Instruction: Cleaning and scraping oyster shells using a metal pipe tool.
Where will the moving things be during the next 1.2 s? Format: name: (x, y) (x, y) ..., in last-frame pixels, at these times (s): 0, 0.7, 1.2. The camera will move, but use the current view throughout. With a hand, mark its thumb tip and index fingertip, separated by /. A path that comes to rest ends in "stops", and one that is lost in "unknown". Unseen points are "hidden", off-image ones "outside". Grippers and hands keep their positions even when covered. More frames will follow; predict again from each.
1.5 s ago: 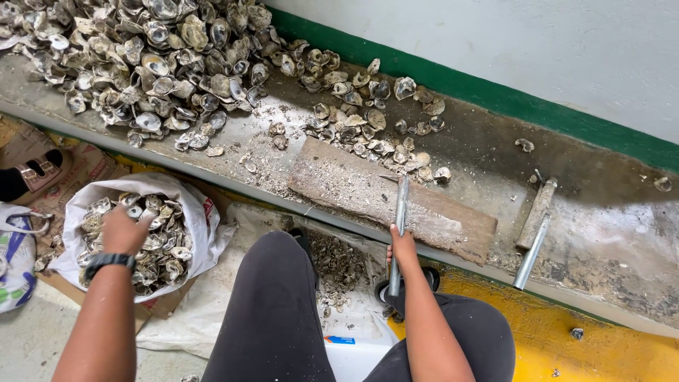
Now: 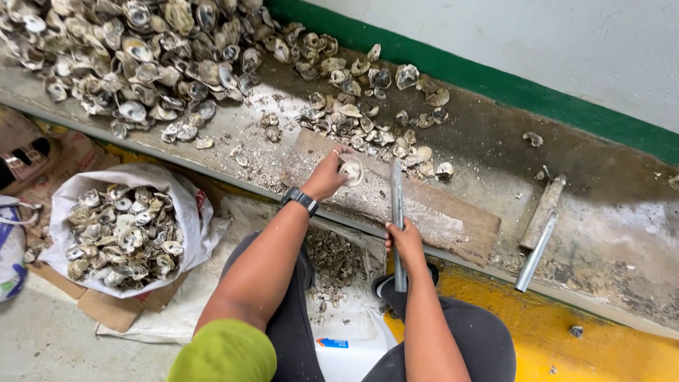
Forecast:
metal pipe: (398, 223) (381, 206) (376, 211)
left hand: (348, 177)/(351, 154) (336, 167)/(337, 163) (336, 168)/(337, 164)

